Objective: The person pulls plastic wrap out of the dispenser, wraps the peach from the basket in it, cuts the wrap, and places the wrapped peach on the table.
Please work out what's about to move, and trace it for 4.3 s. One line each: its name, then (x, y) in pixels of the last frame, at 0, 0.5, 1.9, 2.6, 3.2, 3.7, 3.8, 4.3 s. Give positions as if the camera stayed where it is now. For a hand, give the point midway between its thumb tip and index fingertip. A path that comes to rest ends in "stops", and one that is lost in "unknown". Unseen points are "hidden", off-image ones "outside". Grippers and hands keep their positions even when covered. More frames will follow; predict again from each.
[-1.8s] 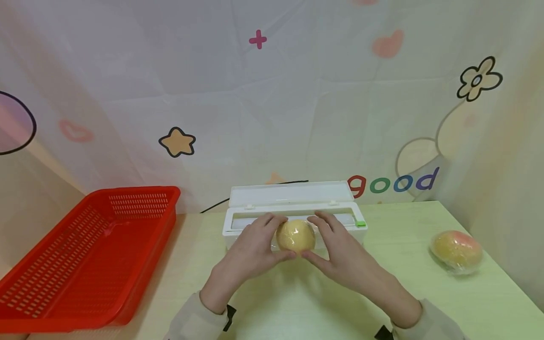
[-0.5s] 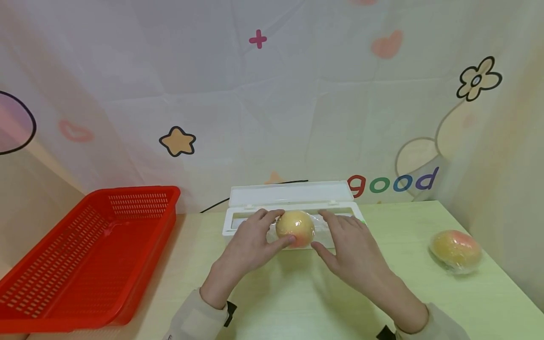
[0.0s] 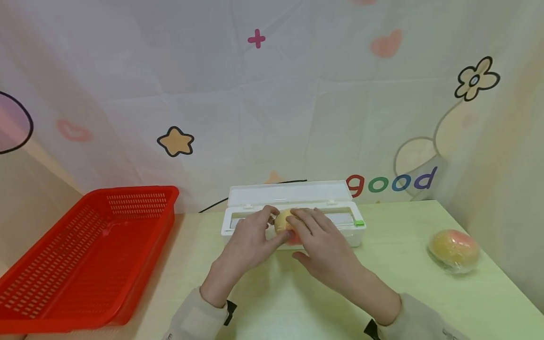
yellow-pink peach: (291, 226) (289, 224) (287, 219) (286, 218) (287, 217) (287, 216) (287, 215) (287, 212)
clear plastic wrap sheet: (284, 225) (281, 223) (275, 222) (272, 222) (274, 219) (273, 217) (273, 216) (272, 213)
left hand: (286, 221) (279, 208) (252, 229) (240, 220) (242, 221) (246, 223) stops
right hand: (293, 233) (288, 227) (289, 219) (288, 217) (288, 215) (289, 211) stops

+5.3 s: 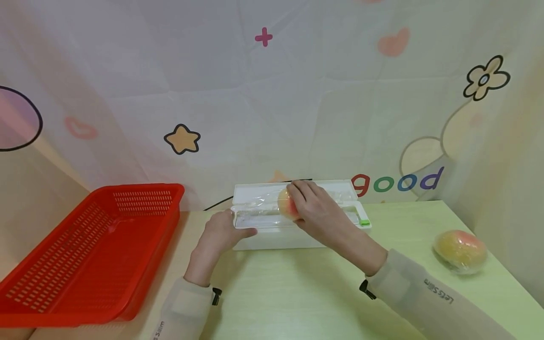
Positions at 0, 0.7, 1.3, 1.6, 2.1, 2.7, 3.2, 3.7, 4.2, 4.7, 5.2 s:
yellow-pink peach: (291, 203) (291, 198) (292, 197) (294, 196) (296, 198) (299, 199) (300, 199) (302, 199) (306, 203) (310, 229) (308, 255)
clear plastic wrap sheet: (276, 205) (276, 201) (277, 200) (277, 200) (277, 200) (277, 202) (278, 203) (278, 203) (278, 208) (280, 231) (279, 249)
left hand: (254, 220) (252, 220) (251, 218) (250, 218) (248, 218) (249, 220) (251, 219) (251, 216) (251, 217) (241, 220) (244, 224)
right hand: (293, 201) (293, 197) (294, 197) (295, 197) (298, 198) (301, 199) (304, 199) (305, 198) (308, 201) (309, 227) (305, 247)

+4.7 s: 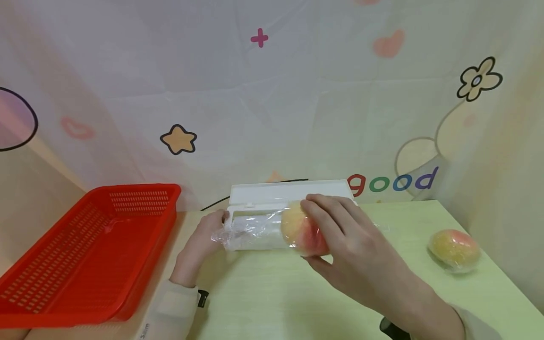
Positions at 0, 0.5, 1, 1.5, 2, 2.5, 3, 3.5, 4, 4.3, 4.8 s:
yellow-pink peach: (304, 229) (303, 254) (302, 272) (299, 285) (299, 287) (299, 285) (299, 282) (299, 280) (300, 278) (300, 276) (300, 271)
clear plastic wrap sheet: (275, 230) (274, 248) (274, 263) (276, 269) (280, 266) (280, 268) (282, 268) (279, 274) (278, 274) (277, 274) (284, 268)
left hand: (238, 220) (241, 224) (240, 223) (237, 223) (231, 219) (245, 218) (276, 267) (271, 271) (263, 273) (256, 272) (288, 262)
right hand: (304, 227) (300, 246) (299, 265) (297, 277) (296, 280) (296, 279) (295, 275) (295, 276) (296, 269) stops

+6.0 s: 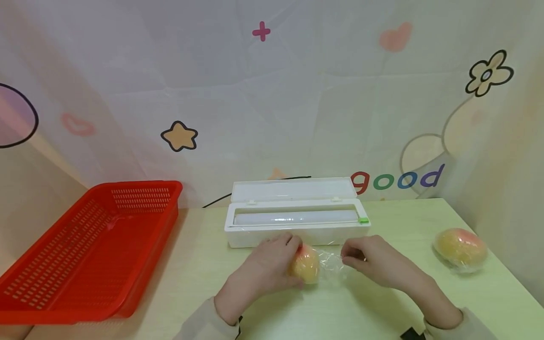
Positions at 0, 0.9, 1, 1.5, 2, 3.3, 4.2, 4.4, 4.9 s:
yellow-pink peach: (303, 264) (303, 259) (303, 258) (302, 252) (300, 249) (299, 243) (298, 240) stops
clear plastic wrap sheet: (320, 261) (320, 257) (320, 255) (311, 251) (304, 245) (308, 240) (318, 238) stops
left hand: (300, 261) (300, 252) (300, 251) (300, 249) (298, 242) (296, 241) (296, 236) stops
right hand: (339, 256) (336, 247) (333, 246) (311, 253) (304, 247) (305, 234) (333, 238) (336, 237) (340, 236)

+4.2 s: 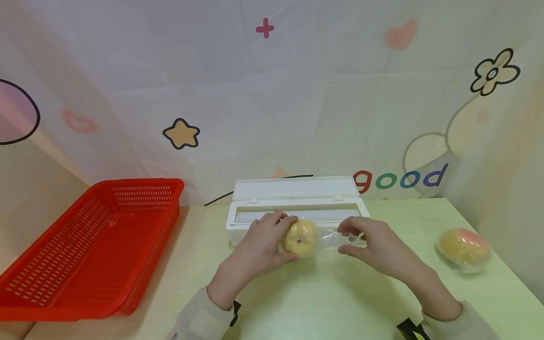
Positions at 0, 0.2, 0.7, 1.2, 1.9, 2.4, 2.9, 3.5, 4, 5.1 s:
yellow-pink peach: (300, 239) (300, 238) (300, 235) (300, 230) (293, 224) (295, 221) (294, 220) (295, 217) (294, 214) (295, 206)
clear plastic wrap sheet: (320, 237) (321, 236) (321, 235) (319, 231) (285, 225) (280, 223) (278, 224) (279, 220) (278, 218) (279, 209)
left hand: (298, 235) (297, 233) (296, 232) (297, 224) (293, 220) (268, 223) (261, 224) (241, 206) (244, 217) (247, 221)
right hand: (336, 237) (338, 236) (343, 236) (316, 235) (296, 230) (297, 224) (297, 221) (297, 218) (297, 214) (298, 203)

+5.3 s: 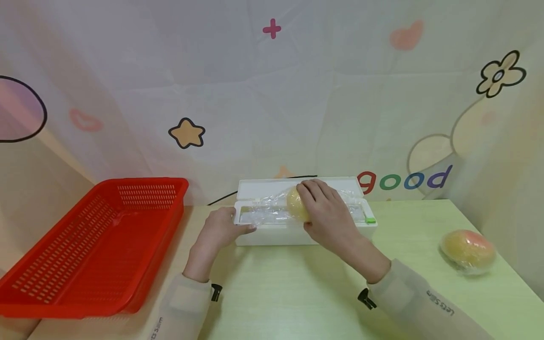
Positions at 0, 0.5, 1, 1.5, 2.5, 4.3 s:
yellow-pink peach: (299, 204) (298, 197) (297, 195) (297, 193) (302, 188) (305, 270)
clear plastic wrap sheet: (283, 207) (281, 201) (280, 199) (279, 198) (280, 196) (283, 267)
left hand: (251, 221) (250, 219) (250, 219) (251, 220) (251, 222) (252, 207)
right hand: (303, 201) (300, 195) (300, 193) (301, 191) (304, 188) (304, 265)

